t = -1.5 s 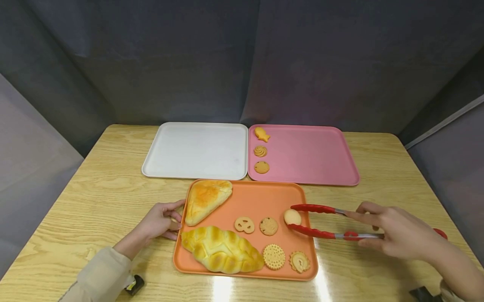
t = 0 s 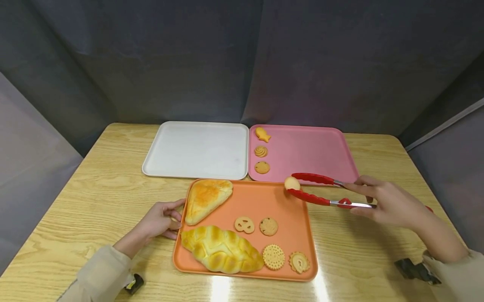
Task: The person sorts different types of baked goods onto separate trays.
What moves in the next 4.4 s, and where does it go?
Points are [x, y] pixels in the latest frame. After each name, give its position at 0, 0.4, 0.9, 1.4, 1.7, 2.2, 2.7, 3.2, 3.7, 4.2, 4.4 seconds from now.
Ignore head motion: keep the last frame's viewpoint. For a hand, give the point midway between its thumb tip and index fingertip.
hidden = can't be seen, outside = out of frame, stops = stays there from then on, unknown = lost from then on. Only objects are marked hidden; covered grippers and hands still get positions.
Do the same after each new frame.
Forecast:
red kitchen tongs: [346, 194] [343, 182] [340, 172] [335, 162] [332, 157] [324, 150] [322, 141] [318, 140] [312, 142] stops
small plain round cookie: [292, 185] [291, 173] [291, 163] [290, 151] [289, 146] [283, 138] [285, 131] [286, 130] [281, 132] stops
right hand: [350, 199] [348, 188] [346, 178] [340, 167] [339, 162] [332, 154] [329, 145] [326, 143] [319, 143] stops

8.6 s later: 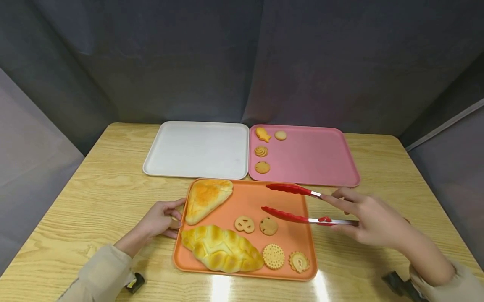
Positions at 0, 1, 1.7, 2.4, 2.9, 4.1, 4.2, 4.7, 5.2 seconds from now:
red kitchen tongs: [325, 209] [322, 225] [320, 224] [321, 224] [325, 217] [332, 196] [333, 193] [335, 179] [332, 168]
chocolate chip cookie: [268, 226] [268, 226] [268, 224] [269, 223] [271, 215] [279, 188] [281, 184] [286, 169] [286, 157]
right hand: [328, 211] [327, 226] [325, 226] [326, 225] [330, 220] [337, 201] [339, 198] [340, 184] [337, 174]

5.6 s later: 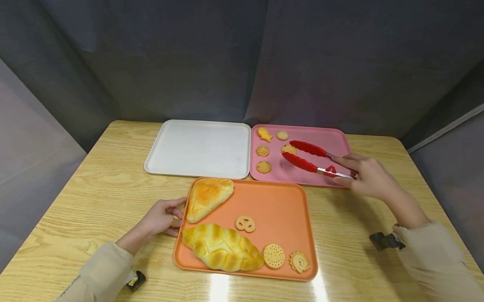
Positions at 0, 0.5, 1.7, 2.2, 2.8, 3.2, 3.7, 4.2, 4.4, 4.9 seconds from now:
red kitchen tongs: [331, 164] [327, 158] [313, 160] [318, 159] [328, 167] [336, 182] [344, 196] [349, 212] [349, 221] [346, 240]
right hand: [338, 170] [334, 162] [320, 164] [326, 164] [334, 173] [343, 185] [347, 201] [352, 217] [352, 223] [348, 241]

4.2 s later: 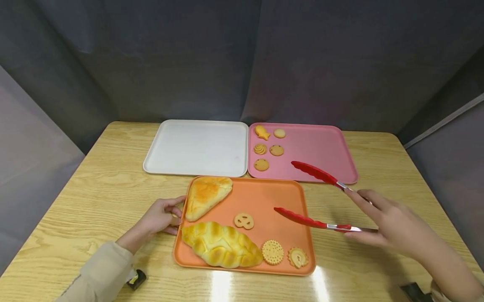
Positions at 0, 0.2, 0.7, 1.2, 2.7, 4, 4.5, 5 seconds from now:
red kitchen tongs: [345, 207] [345, 216] [342, 235] [338, 248] [335, 248] [341, 225] [341, 213] [339, 201]
round dotted cracker: [272, 252] [272, 252] [272, 252] [272, 252] [273, 244] [279, 217] [282, 204] [283, 191]
right hand: [348, 212] [348, 218] [344, 236] [338, 249] [336, 249] [341, 228] [343, 216] [342, 206]

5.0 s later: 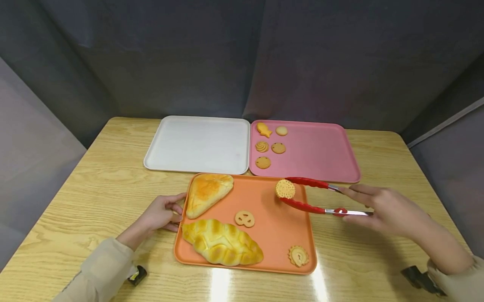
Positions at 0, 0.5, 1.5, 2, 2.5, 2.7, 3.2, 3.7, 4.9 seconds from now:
red kitchen tongs: [341, 200] [337, 191] [328, 174] [323, 169] [322, 169] [323, 168] [332, 174] [336, 184] [308, 212]
round dotted cracker: [285, 190] [284, 179] [284, 163] [282, 160] stops
right hand: [344, 205] [341, 196] [333, 179] [329, 174] [328, 174] [329, 174] [336, 180] [339, 191] [312, 214]

